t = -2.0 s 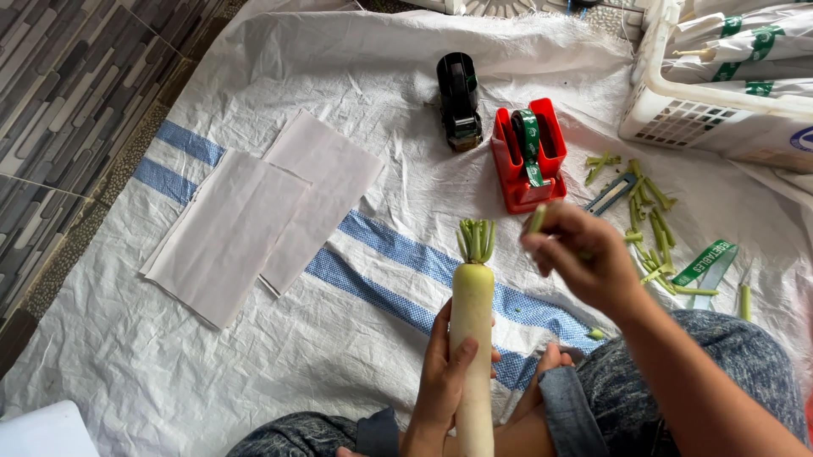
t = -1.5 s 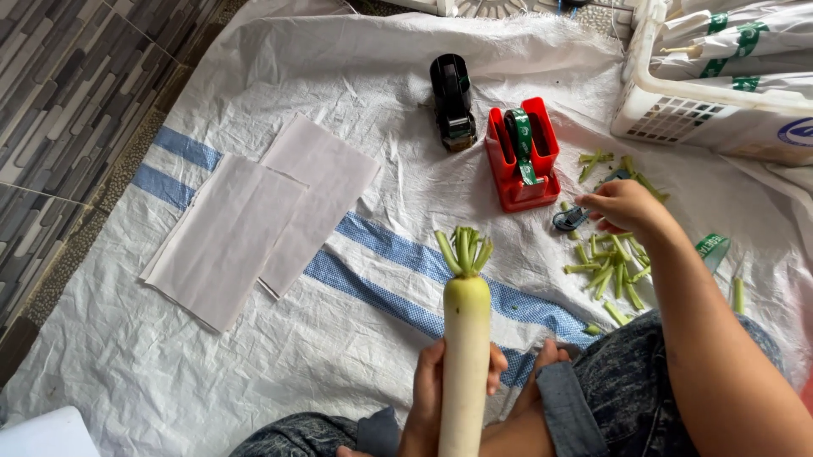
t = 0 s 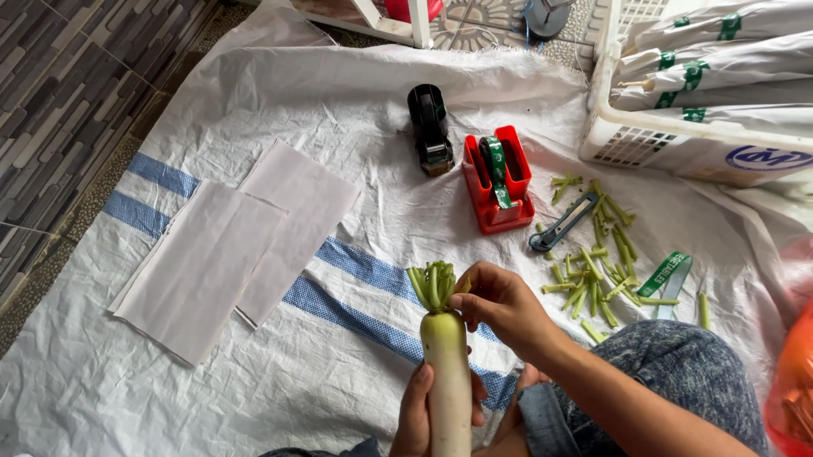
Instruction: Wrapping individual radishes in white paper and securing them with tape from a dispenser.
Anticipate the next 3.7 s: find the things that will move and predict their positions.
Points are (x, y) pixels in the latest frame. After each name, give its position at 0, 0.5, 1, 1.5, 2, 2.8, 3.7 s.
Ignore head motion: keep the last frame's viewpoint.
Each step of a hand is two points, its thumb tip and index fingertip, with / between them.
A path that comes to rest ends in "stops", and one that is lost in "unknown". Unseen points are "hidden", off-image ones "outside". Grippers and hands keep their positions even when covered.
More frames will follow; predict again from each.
white radish with green stems: (448, 391) (441, 385) (458, 390) (452, 390) (446, 384) (422, 349) (612, 257)
left hand: (424, 362)/(464, 344) (415, 359)/(463, 347) (437, 357)/(469, 347) (432, 355)/(466, 348) (419, 359)/(465, 344) (407, 355)/(392, 316) (511, 425)/(522, 426)
right hand: (454, 303)/(456, 298) (472, 292)/(470, 281) (458, 294)/(462, 293) (462, 288)/(455, 290) (576, 255)/(572, 225) (435, 405)/(423, 375) (590, 285)/(572, 265)

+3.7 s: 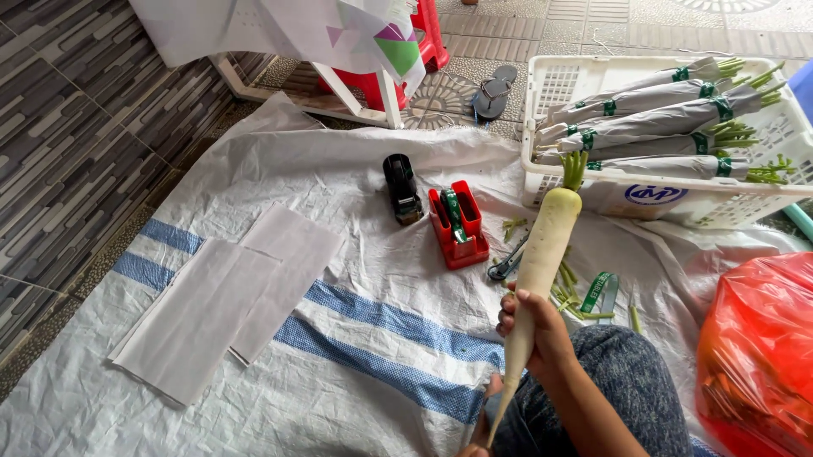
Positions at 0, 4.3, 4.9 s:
white radish with green stems: (539, 273) (363, 432) (392, 404)
left hand: (478, 437)/(488, 440) (291, 410)/(293, 411) (342, 396)/(342, 395)
right hand: (523, 296)/(512, 284) outside/(399, 453) (417, 432)/(404, 432)

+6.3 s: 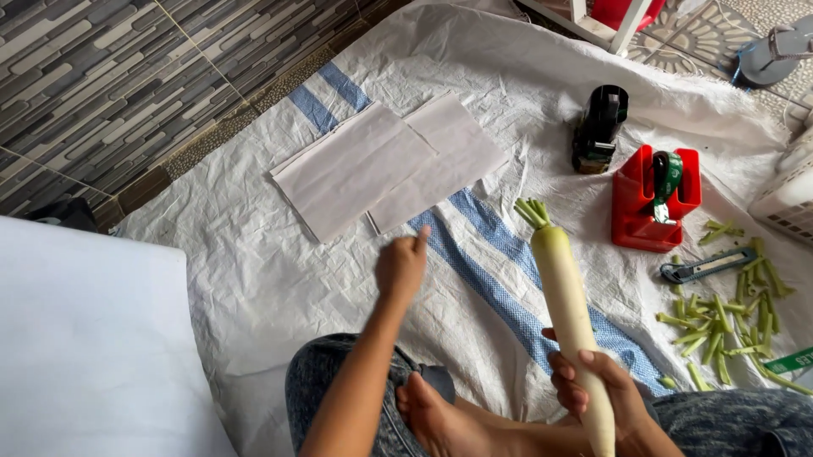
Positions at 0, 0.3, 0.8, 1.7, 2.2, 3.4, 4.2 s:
white radish with green stems: (569, 317) (552, 316) (548, 309) (610, 297) (622, 297) (418, 278) (478, 270)
white paper sheet: (353, 171) (353, 171) (360, 157) (470, 210) (515, 252) (512, 241) (512, 241)
left hand: (425, 228)/(413, 263) (360, 223)/(352, 206) (341, 220)/(343, 224) (472, 287)/(480, 283) (495, 339)/(496, 309) (392, 272)/(419, 258) (496, 277)/(481, 272)
right hand: (584, 353)/(546, 332) (568, 354)/(538, 340) (567, 342)/(534, 333) (619, 342)/(586, 314) (623, 334)/(595, 310) outside (529, 301)/(514, 263)

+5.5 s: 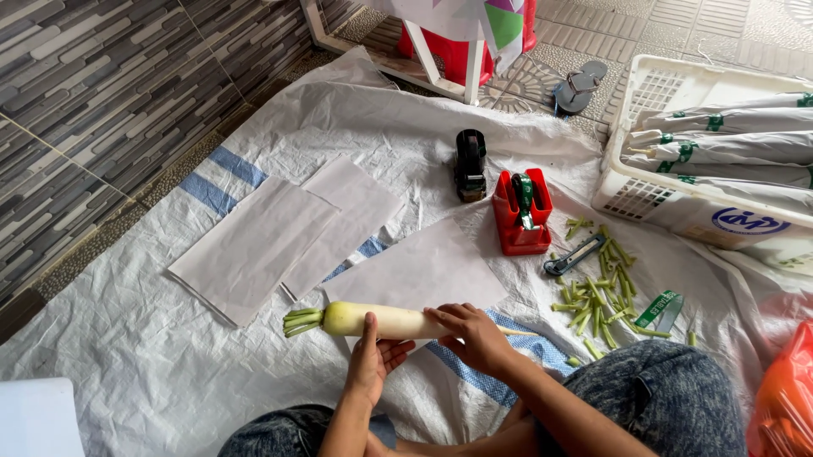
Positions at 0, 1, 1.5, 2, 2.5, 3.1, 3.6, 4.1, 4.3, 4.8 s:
white radish with green stems: (394, 322) (396, 322) (400, 318) (416, 292) (403, 312) (406, 321) (408, 315) (406, 305) (409, 305) (403, 308)
left hand: (366, 317)/(398, 326) (382, 319)/(401, 324) (411, 335)/(412, 329) (468, 384)/(449, 411) (441, 401)/(445, 393) (419, 351)/(422, 358) (414, 330)/(416, 338) (400, 312)/(402, 314) (394, 310)/(398, 313) (426, 309)/(424, 308)
right hand: (444, 341)/(426, 309) (442, 342)/(421, 306) (439, 336)/(422, 301) (451, 294)/(429, 270) (438, 314)/(413, 293) (438, 321)/(417, 300) (442, 318)/(421, 297) (429, 325)/(436, 308) (437, 311)/(433, 303) (438, 304)/(433, 299)

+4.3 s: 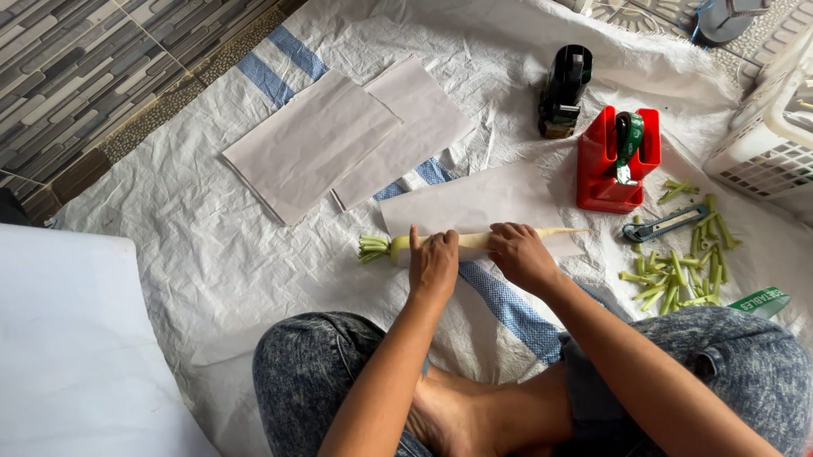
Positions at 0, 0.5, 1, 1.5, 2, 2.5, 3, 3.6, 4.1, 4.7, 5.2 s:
white paper sheet: (476, 209) (476, 218) (468, 222) (471, 223) (479, 225) (478, 226) (475, 224) (483, 226) stops
left hand: (446, 247)/(450, 251) (482, 252)/(479, 251) (386, 254)/(394, 243) (390, 261)/(403, 254) (405, 278)/(410, 255) (420, 266)/(414, 261) (409, 246)/(410, 248) (407, 244)/(408, 246) (457, 256)/(466, 247) (455, 266)/(464, 248) (455, 265)/(464, 248)
right hand: (490, 257)/(488, 247) (493, 249)/(488, 243) (490, 252)/(484, 247) (494, 250)/(488, 247) (494, 254)/(489, 253) (500, 247)/(489, 239) (490, 247)/(483, 223) (472, 267)/(477, 226) (477, 270)/(479, 227) (555, 231)/(554, 226) (518, 235)/(513, 222)

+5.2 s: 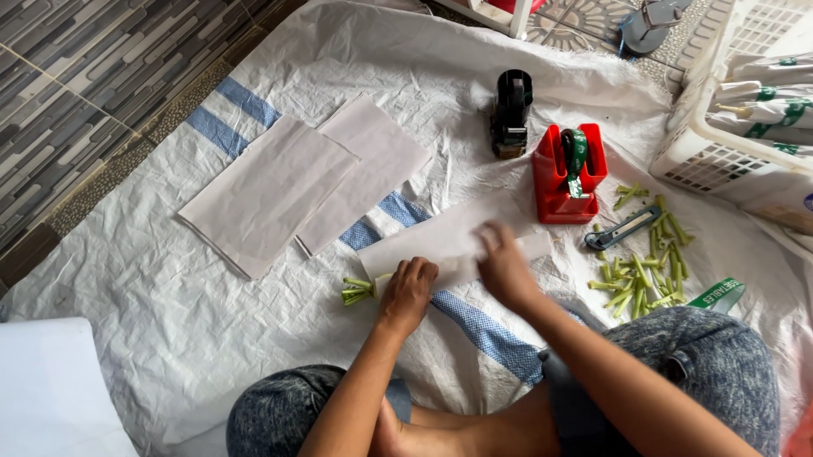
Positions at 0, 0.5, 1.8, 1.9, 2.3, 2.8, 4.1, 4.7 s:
white radish with green stems: (434, 275) (435, 271) (435, 257) (435, 256) (434, 255) (404, 261) (608, 263) (612, 306)
white paper sheet: (451, 248) (454, 245) (471, 241) (469, 240) (456, 248) (427, 267) (573, 280) (601, 315)
left hand: (425, 296)/(430, 279) (428, 294)/(431, 272) (426, 264)/(419, 247) (425, 260)/(420, 244) (437, 262)/(409, 276) (406, 237)/(381, 246) (627, 345)/(626, 304) (574, 369)/(571, 306)
right hand: (483, 259)/(476, 247) (460, 287)/(456, 250) (452, 273)/(450, 245) (452, 272)/(451, 245) (452, 270)/(450, 244) (432, 301)/(432, 261) (637, 243)/(664, 207) (672, 317)/(614, 276)

